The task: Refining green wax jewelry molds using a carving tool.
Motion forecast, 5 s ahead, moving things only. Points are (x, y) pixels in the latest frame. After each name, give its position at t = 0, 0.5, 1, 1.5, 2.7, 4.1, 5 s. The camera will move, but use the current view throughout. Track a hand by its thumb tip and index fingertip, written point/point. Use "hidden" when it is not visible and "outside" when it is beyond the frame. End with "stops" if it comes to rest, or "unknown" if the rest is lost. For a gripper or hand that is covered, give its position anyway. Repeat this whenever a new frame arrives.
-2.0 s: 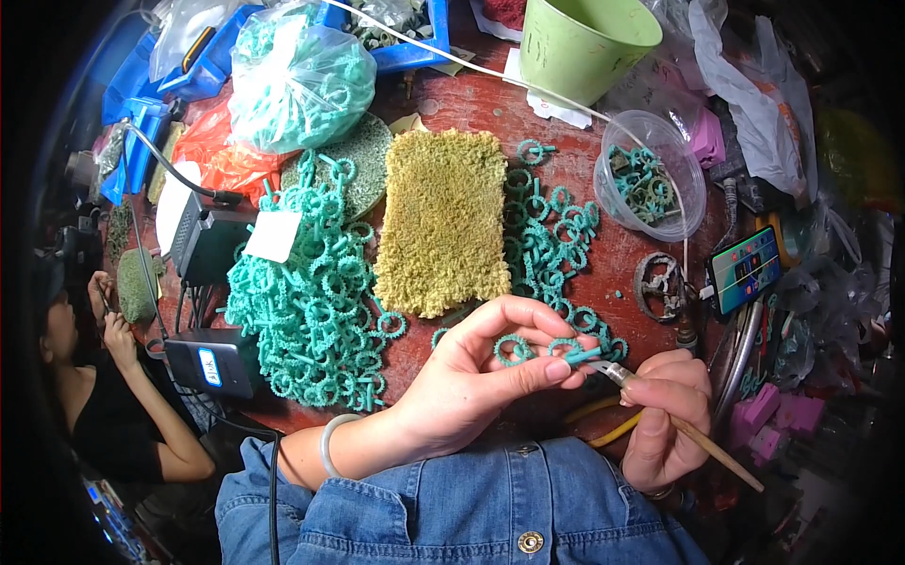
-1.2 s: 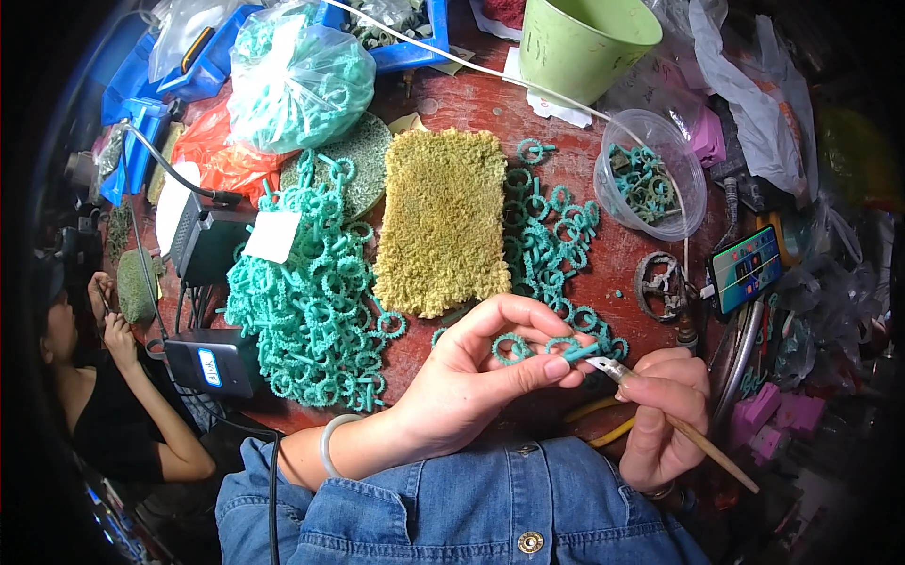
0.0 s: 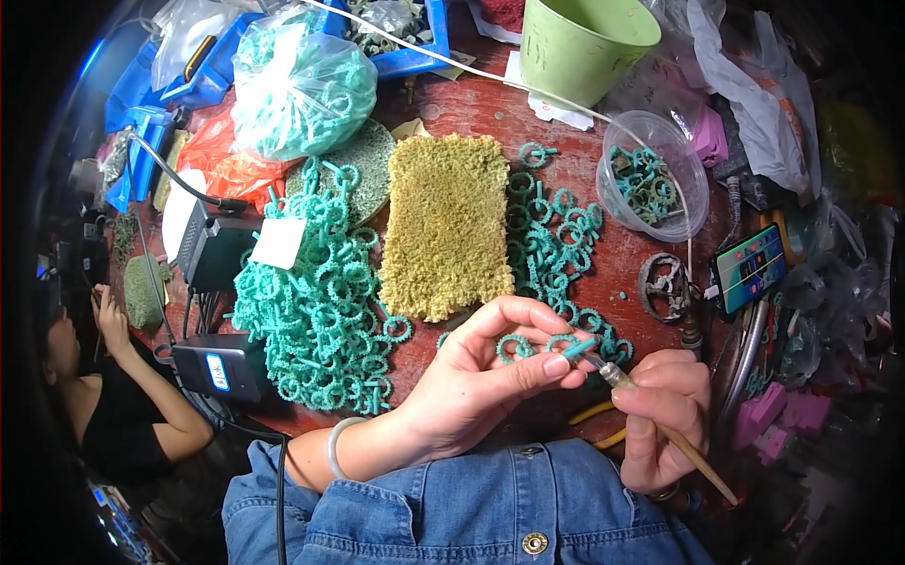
wooden-handled carving knife: (662, 424) (685, 418) (688, 417) (686, 417) (686, 417) (647, 392) (610, 376)
green wax ring mold with stem: (568, 347) (571, 352) (572, 355) hidden hidden (582, 368) (568, 379)
right hand: (618, 400)/(617, 394) (651, 406)/(653, 380) (642, 403)/(650, 379) (636, 403)/(644, 381) (633, 398)/(645, 377) (602, 384)/(630, 364) (589, 378)/(593, 348)

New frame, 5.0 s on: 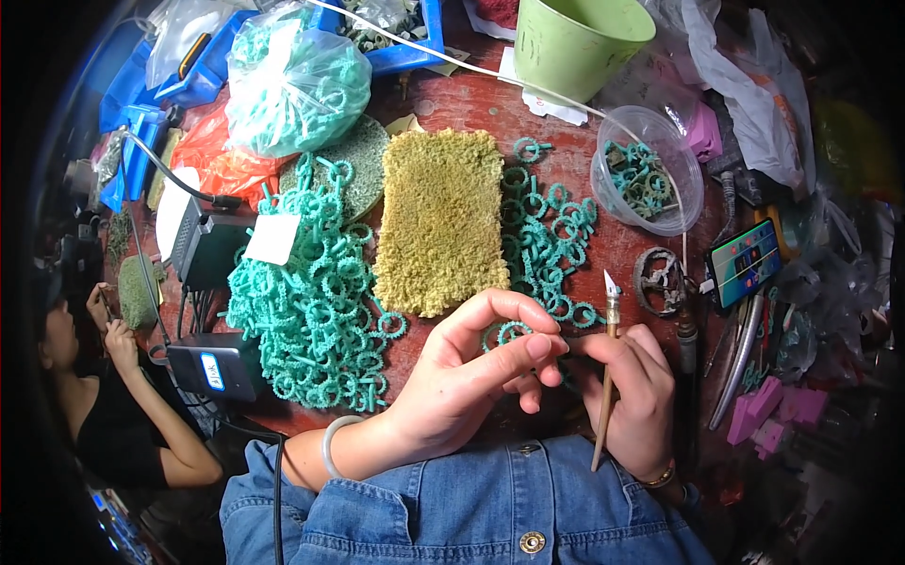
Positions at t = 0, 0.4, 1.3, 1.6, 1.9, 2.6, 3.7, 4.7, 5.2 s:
wooden-handled carving knife: (608, 370) (608, 371) (668, 402) (658, 401) (656, 401) (661, 397) (677, 389) (675, 384) (694, 400)
green wax ring mold with stem: (566, 373) (564, 374) (583, 359) (582, 359) (583, 358) (581, 355) (584, 359) (574, 366) (571, 360)
linked green wax ring molds: (509, 336) (514, 336) (536, 360) (535, 359) (535, 357) (534, 354) (535, 359) (526, 359) (526, 355)
left hand: (533, 342)/(541, 320) (532, 340)/(545, 312) (562, 369)/(589, 324) (563, 368)/(587, 323) (562, 368)/(584, 323) (561, 371)/(579, 319) (564, 389)/(585, 326) (561, 381)/(578, 336) (559, 377)/(577, 332)
right hand: (586, 373)/(590, 342) (589, 380)/(589, 346) (584, 395)/(639, 372) (574, 396)/(624, 382) (577, 393)/(619, 383) (590, 385)/(628, 378) (608, 379)/(650, 366) (672, 421)/(647, 378) (665, 393)/(651, 370)

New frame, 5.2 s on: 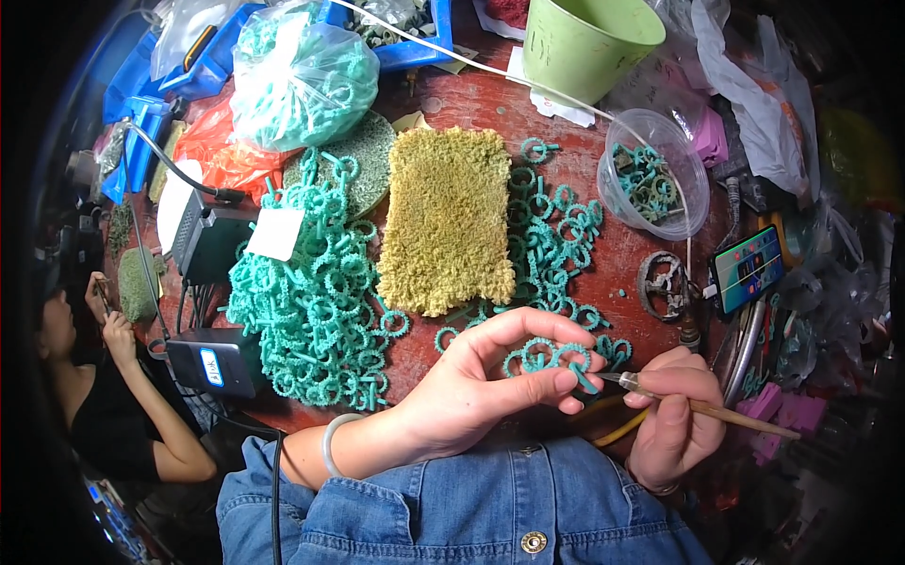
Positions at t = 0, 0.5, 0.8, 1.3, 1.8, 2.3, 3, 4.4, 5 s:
wooden-handled carving knife: (696, 405) (695, 402) (694, 397) (685, 385) (686, 408) (675, 418) (685, 410) (691, 410) (694, 420)
right hand: (667, 398)/(653, 375) (661, 389)/(645, 373) (660, 388)/(644, 371) (666, 382)/(640, 377) (655, 392)/(640, 375) (646, 410)/(636, 383) (653, 401)/(641, 378) (654, 400)/(640, 382) (658, 411)/(645, 388)

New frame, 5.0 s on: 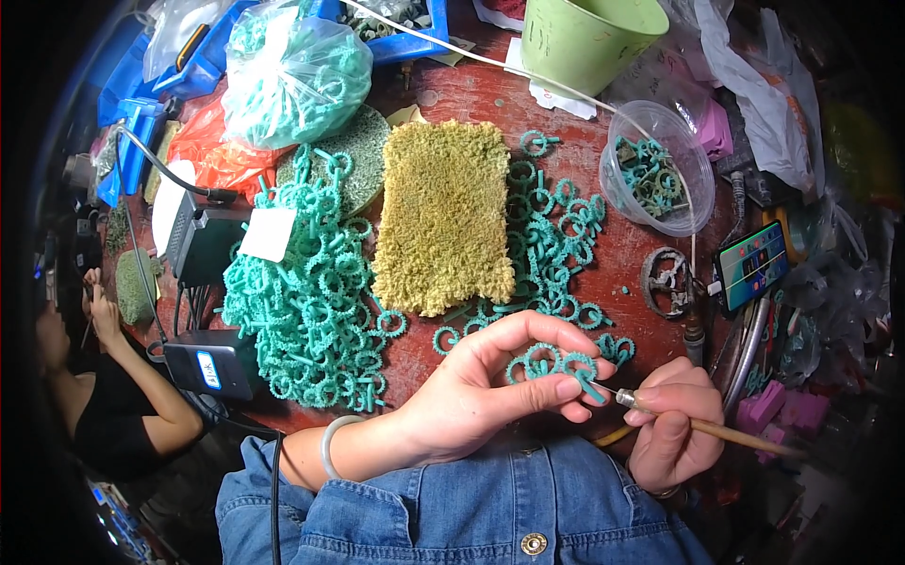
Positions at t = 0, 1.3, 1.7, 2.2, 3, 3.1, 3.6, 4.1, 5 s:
wooden-handled carving knife: (699, 424) (681, 441) (677, 442) (676, 442) (686, 437) (685, 438) (684, 439) (684, 438) (676, 452)
right hand: (662, 415)/(649, 390) (637, 426)/(635, 397) (636, 428)/(634, 399) (632, 435)/(636, 394) (643, 428)/(648, 395) (642, 426)/(645, 395) (648, 429)/(646, 396) (642, 424)/(641, 394) (635, 431)/(635, 400)

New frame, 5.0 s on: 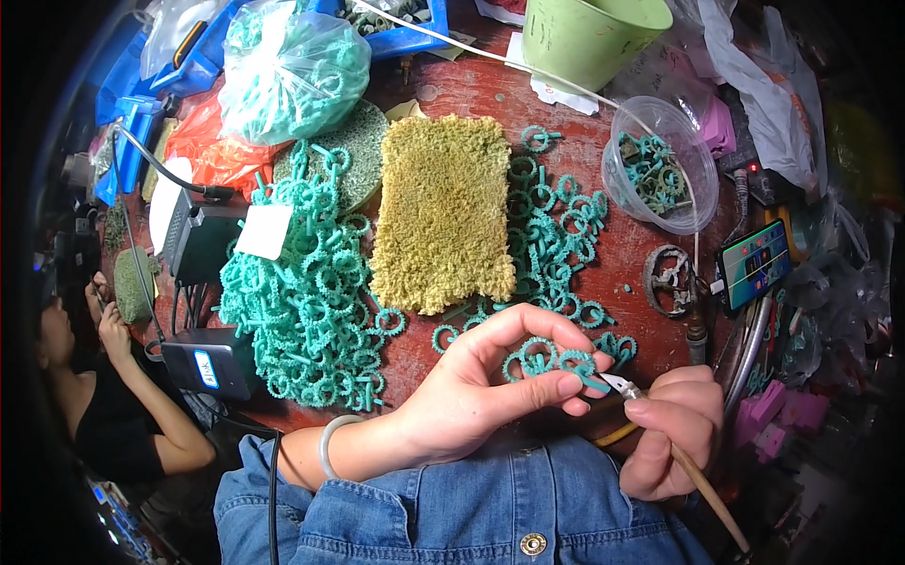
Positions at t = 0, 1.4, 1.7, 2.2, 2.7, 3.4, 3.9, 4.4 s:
wooden-handled carving knife: (679, 455) (660, 408) (660, 408) (657, 409) (655, 410) (660, 403) (665, 399) (666, 400)
green wax ring mold with stem: (578, 369) (593, 363) (602, 363) (592, 367) (589, 365) (592, 366) (594, 372) (596, 373)
left hand: (568, 383)/(580, 340) (573, 389)/(595, 331) (578, 398)/(597, 332) (576, 401)/(597, 336) (574, 398)/(595, 339) (578, 399)/(597, 328) (574, 402)/(596, 338) (575, 402)/(595, 346)
right hand: (638, 432)/(638, 401) (599, 384)/(631, 372) (600, 384)/(632, 373) (603, 384)/(630, 369) (599, 383)/(627, 369) (602, 385)/(631, 372) (613, 386)/(634, 371) (622, 386)/(638, 367)

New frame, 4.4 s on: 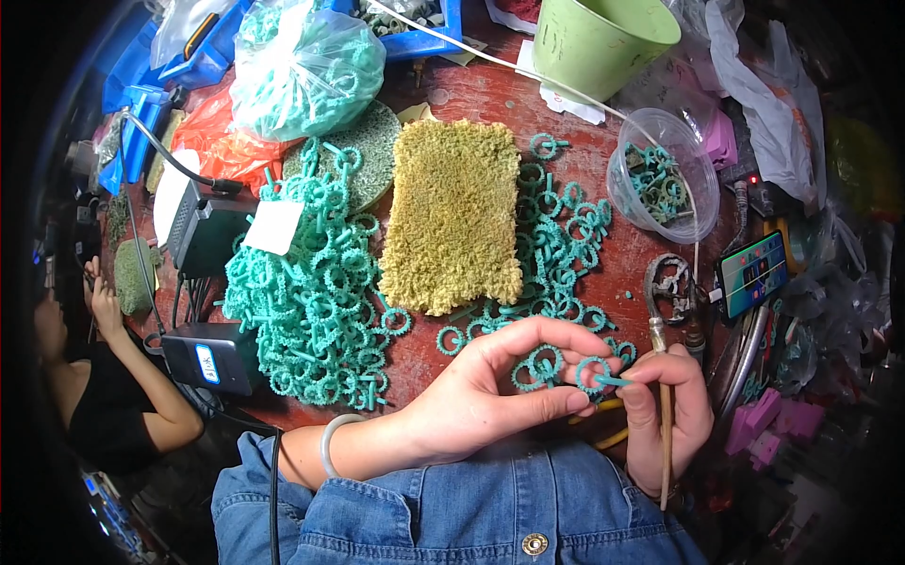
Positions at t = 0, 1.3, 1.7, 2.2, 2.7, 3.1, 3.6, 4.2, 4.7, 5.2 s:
wooden-handled carving knife: (665, 403) (688, 430) (685, 427) (679, 431) (674, 435) (663, 437) (678, 433) stops
green wax ring mold with stem: (597, 376) (582, 360) stops
linked green wax ring molds: (537, 369) (524, 353) stops
left hand: (576, 403)/(597, 349) (568, 390)/(569, 334) (569, 390)/(571, 335) (563, 380)/(569, 331) stops
right hand: (622, 388)/(637, 371) (638, 411)/(652, 382) (641, 409)/(651, 385) (636, 407)/(645, 388) (630, 404)/(638, 389) (618, 404)/(627, 390) (636, 415)/(647, 388) unknown

